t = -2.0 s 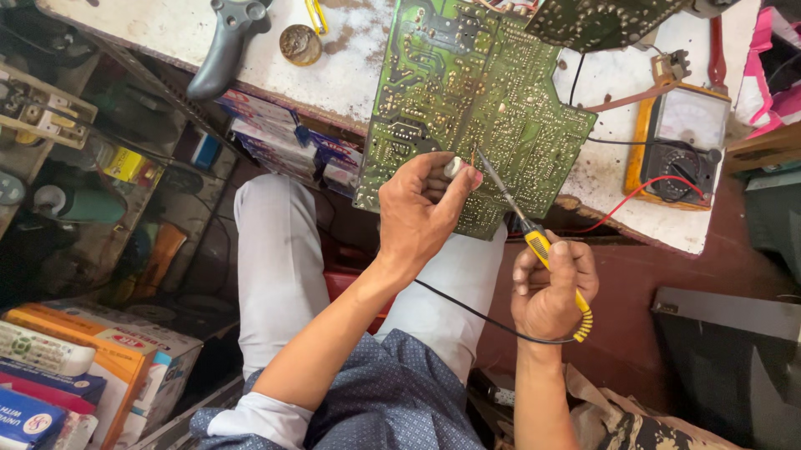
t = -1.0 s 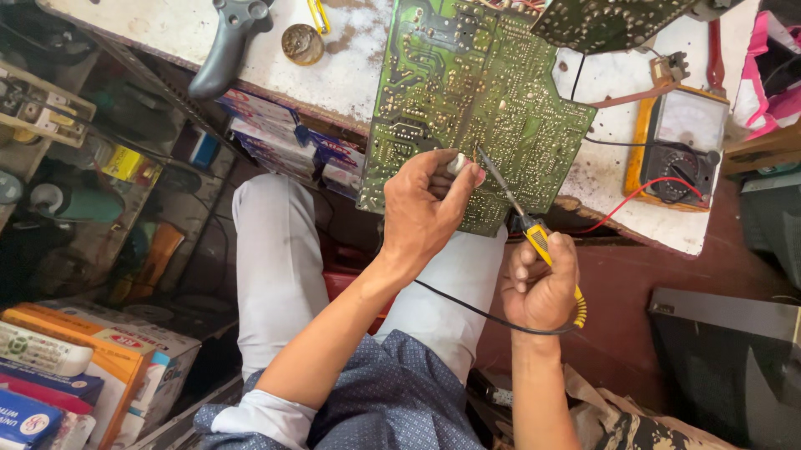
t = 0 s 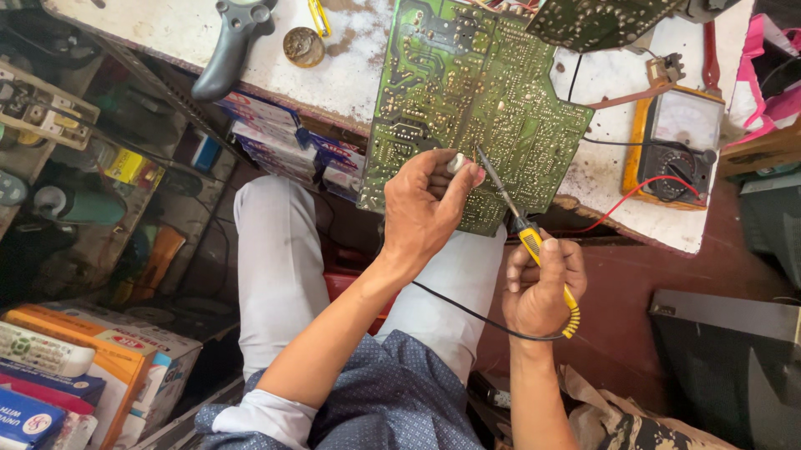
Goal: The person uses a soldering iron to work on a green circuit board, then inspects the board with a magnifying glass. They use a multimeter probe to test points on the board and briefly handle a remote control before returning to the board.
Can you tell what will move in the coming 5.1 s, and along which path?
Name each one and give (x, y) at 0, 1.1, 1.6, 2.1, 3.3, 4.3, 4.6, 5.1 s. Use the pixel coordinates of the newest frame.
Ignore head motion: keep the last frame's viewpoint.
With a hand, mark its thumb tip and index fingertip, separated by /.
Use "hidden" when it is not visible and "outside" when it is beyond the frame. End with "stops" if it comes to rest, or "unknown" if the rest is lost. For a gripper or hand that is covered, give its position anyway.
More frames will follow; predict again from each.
yellow soldering iron: (528, 238) (574, 245) (572, 250) (511, 233) (501, 227) (488, 230) (486, 229) (549, 246)
black magnifying glass: (239, 26) (239, 26) (239, 26) (239, 26) (239, 26) (229, 9) (226, 21) (459, 178)
right hand: (554, 242)/(543, 243) (599, 259)/(580, 263) (604, 267)/(590, 244) (512, 243)/(522, 232) (492, 236)/(499, 224) (481, 239)/(488, 225) (478, 239)/(487, 225) (549, 255)/(569, 245)

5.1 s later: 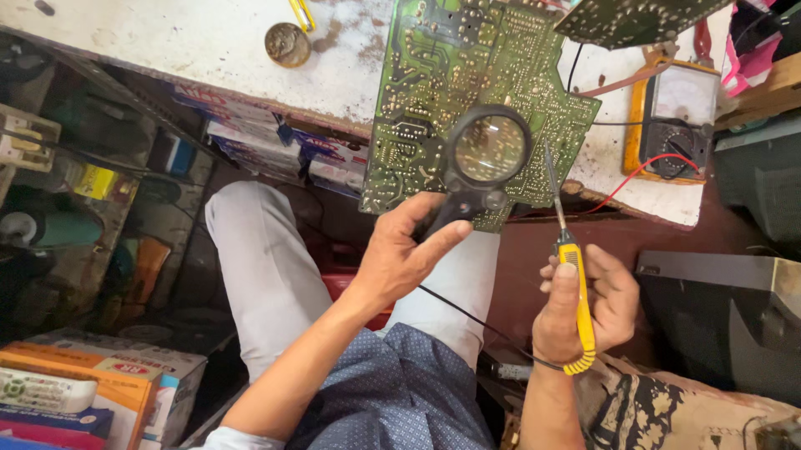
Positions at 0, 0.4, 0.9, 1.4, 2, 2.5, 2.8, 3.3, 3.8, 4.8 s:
yellow soldering iron: (569, 255) (521, 254) (512, 252) (507, 249) (513, 252) (502, 249) (512, 250) (504, 247) (546, 246) (548, 234)
black magnifying glass: (474, 190) (482, 202) stops
right hand: (571, 265)/(590, 252) (522, 264)/(532, 253) (511, 261)/(522, 249) (498, 258)/(507, 247) (512, 261)/(525, 249) (499, 258)/(510, 245) (507, 259)/(520, 248) (501, 255)/(511, 244) (570, 251)/(560, 247) (572, 233)/(560, 245)

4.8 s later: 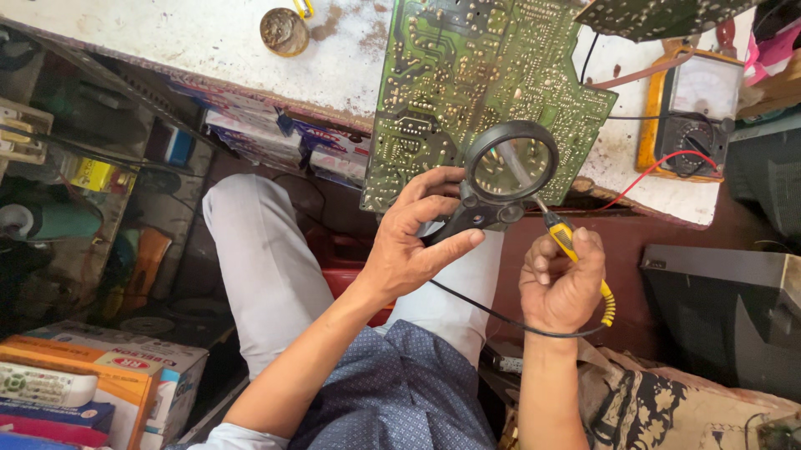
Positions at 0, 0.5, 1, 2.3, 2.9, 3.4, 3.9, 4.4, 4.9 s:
yellow soldering iron: (561, 234) (561, 234) (564, 235) (614, 237) (579, 234) (566, 227) stops
right hand: (586, 234)/(574, 246) (587, 234)/(573, 245) (589, 234)/(577, 235) (631, 235)/(615, 236) (607, 235)/(594, 233) (594, 224)/(579, 223) (597, 230)/(584, 230) stops

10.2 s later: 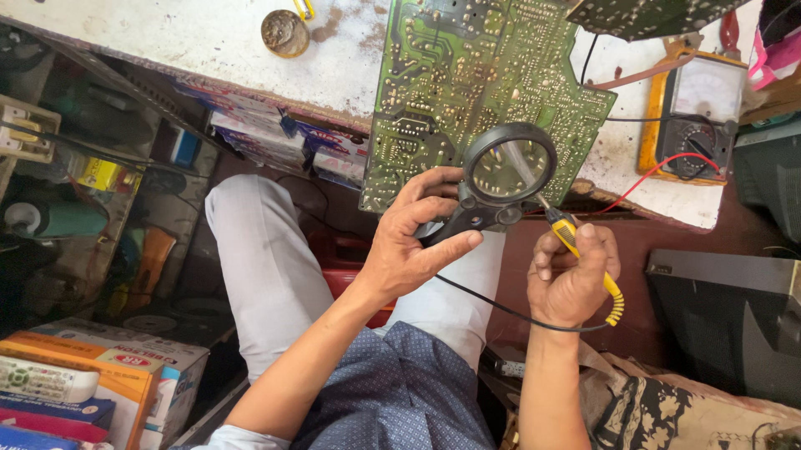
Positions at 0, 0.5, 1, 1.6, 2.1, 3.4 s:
yellow soldering iron: (563, 230) (576, 245) (560, 234) (570, 236) (557, 237) (564, 237)
right hand: (593, 227)/(576, 233) (603, 246)/(589, 248) (589, 233)/(572, 238) (599, 238)/(584, 241) (586, 235)/(570, 240) (594, 236)/(577, 241)

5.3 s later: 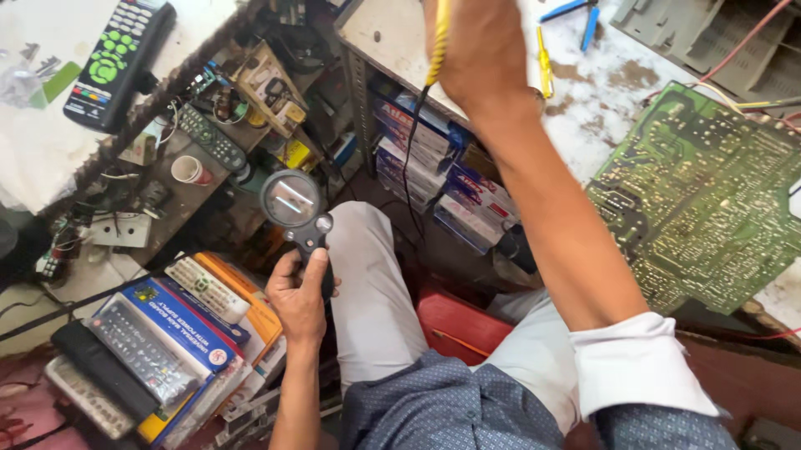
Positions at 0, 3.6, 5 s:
yellow soldering iron: (442, 19) hidden (422, 41)
black magnifying glass: (307, 230) hidden (493, 71)
small yellow screwdriver: (544, 66) hidden (496, 97)
left hand: (320, 254)/(322, 253) (316, 192)/(306, 185) (420, 186)/(432, 169)
right hand: outside/(449, 1) (456, 338)/(462, 334) (508, 128)/(511, 124)

